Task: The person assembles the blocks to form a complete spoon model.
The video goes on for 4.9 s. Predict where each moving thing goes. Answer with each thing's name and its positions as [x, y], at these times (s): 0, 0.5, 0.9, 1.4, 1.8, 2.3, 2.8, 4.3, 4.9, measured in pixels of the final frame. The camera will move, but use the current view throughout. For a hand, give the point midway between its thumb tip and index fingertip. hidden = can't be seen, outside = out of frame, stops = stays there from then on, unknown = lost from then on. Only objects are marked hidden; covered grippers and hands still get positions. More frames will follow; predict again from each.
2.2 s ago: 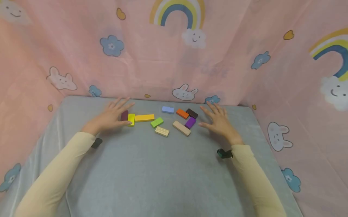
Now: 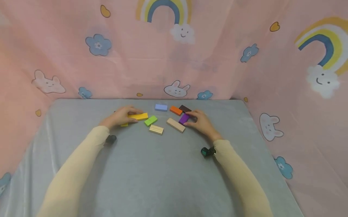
long golden-yellow block: [138, 117] [139, 117] [142, 116] [151, 126] [156, 135] [157, 144] [156, 147] [161, 149] [163, 146]
bright purple block: [184, 119] [184, 119] [184, 119] [185, 119] [185, 119] [185, 119] [185, 120] [170, 130] [159, 129]
short striped wooden block: [157, 130] [157, 130] [157, 130] [157, 130] [157, 130] [157, 130] [157, 130] [156, 129] [145, 130]
left hand: [147, 117] [147, 117] [150, 117] [157, 126] [161, 136] [165, 144] [165, 149] [169, 153] [167, 152]
right hand: [190, 119] [189, 119] [189, 118] [190, 118] [190, 118] [189, 119] [191, 119] [178, 129] [166, 127]

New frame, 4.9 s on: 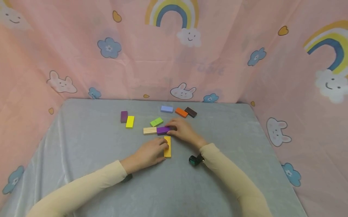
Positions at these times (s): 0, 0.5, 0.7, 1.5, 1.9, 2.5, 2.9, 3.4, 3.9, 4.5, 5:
right hand: [171, 129] [173, 128] [174, 129] [175, 130] [175, 130] [175, 131] [175, 132] [174, 130] [169, 123] [160, 129] [159, 129]

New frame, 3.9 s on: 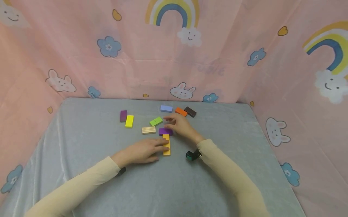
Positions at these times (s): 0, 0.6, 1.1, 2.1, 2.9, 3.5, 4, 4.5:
short striped wooden block: [148, 130] [149, 130] [149, 130] [162, 124] [184, 141] stops
right hand: [169, 122] [159, 128] [159, 129] [171, 124] [188, 141] [189, 140] [189, 140] [188, 142]

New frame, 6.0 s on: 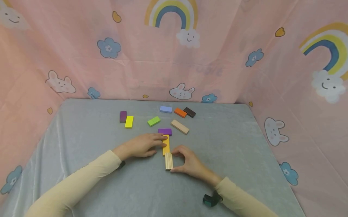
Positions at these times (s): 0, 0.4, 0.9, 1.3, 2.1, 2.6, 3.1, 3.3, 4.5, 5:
right hand: [175, 162] [174, 164] [173, 164] [173, 162] [172, 158] [172, 158] [170, 159] [170, 159] [173, 151] [187, 122]

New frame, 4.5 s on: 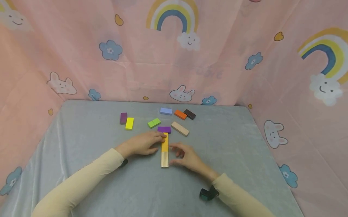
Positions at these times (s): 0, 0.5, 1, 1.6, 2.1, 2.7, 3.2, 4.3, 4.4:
orange block: [181, 115] [181, 115] [181, 115] [181, 114] [182, 114] [181, 117] [182, 115] [177, 147] [173, 157]
right hand: [174, 153] [187, 124] [188, 115] [185, 114] [185, 115] [186, 116] [187, 115] [181, 148] [178, 156]

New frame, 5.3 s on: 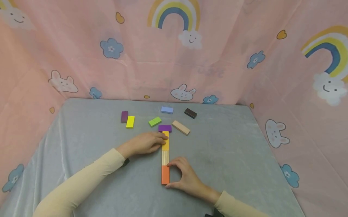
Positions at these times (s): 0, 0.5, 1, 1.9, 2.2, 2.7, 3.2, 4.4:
right hand: [171, 175] [171, 176] [170, 175] [170, 175] [170, 175] [170, 176] [171, 174] [191, 131]

